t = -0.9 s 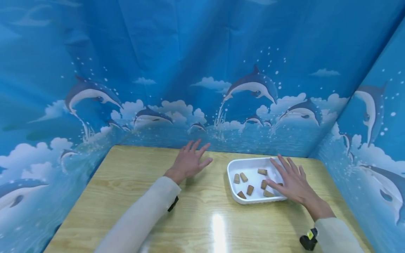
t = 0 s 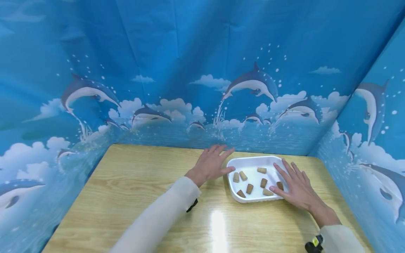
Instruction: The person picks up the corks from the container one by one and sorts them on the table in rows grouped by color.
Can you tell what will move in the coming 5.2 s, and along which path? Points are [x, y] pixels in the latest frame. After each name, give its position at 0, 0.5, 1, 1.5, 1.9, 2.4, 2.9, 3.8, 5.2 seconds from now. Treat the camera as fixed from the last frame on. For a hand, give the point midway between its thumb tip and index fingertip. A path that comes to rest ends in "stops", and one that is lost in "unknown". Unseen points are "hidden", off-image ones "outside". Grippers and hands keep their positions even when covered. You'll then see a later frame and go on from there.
light tan cork: [236, 177] [236, 177] hidden hidden hidden [239, 176] [241, 170] [222, 163] [176, 170]
left hand: [235, 159] [239, 168] [240, 174] [237, 176] [237, 176] [238, 177] [242, 171] [224, 163] [176, 169]

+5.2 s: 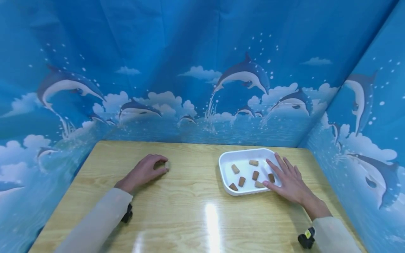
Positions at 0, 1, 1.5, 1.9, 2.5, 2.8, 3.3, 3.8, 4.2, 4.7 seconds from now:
left hand: [167, 165] [166, 166] [166, 166] [171, 163] [187, 161] [200, 159] [220, 161] [234, 163] [238, 167] [236, 168]

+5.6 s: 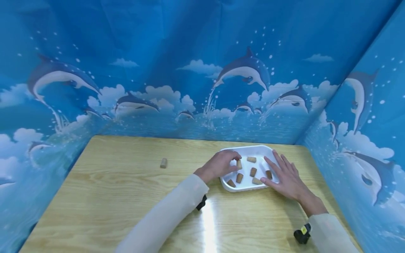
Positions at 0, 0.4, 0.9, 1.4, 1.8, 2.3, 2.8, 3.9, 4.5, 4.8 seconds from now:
light tan cork: [239, 164] [234, 159] [217, 153] [194, 154] [185, 158] [178, 161] [175, 162] stops
left hand: [240, 164] [235, 158] [218, 153] [195, 154] [185, 158] [179, 161] [175, 162] stops

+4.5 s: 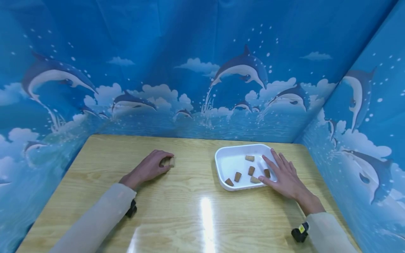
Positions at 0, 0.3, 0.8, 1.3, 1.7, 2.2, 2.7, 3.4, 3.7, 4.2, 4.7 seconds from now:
left hand: [172, 161] [171, 161] [176, 159] [189, 155] [205, 154] [220, 158] [231, 165] [239, 173] [239, 175] stops

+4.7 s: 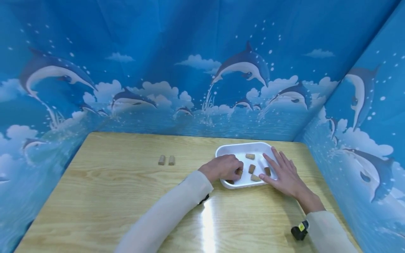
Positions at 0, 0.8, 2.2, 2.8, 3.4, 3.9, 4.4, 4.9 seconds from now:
brown cork: [240, 172] [225, 155] [182, 158] [181, 159] [181, 159] [181, 159] hidden hidden
left hand: [238, 176] [226, 156] [182, 158] [182, 158] [182, 160] [182, 159] [186, 157] [199, 155]

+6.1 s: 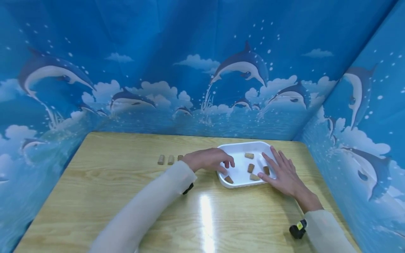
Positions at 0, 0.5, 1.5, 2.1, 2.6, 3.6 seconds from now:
brown cork: [228, 179] [229, 180] [237, 169] [244, 167] [231, 158] [191, 157]
left hand: [230, 172] [230, 181] [235, 172] [244, 167] [231, 159] [190, 159]

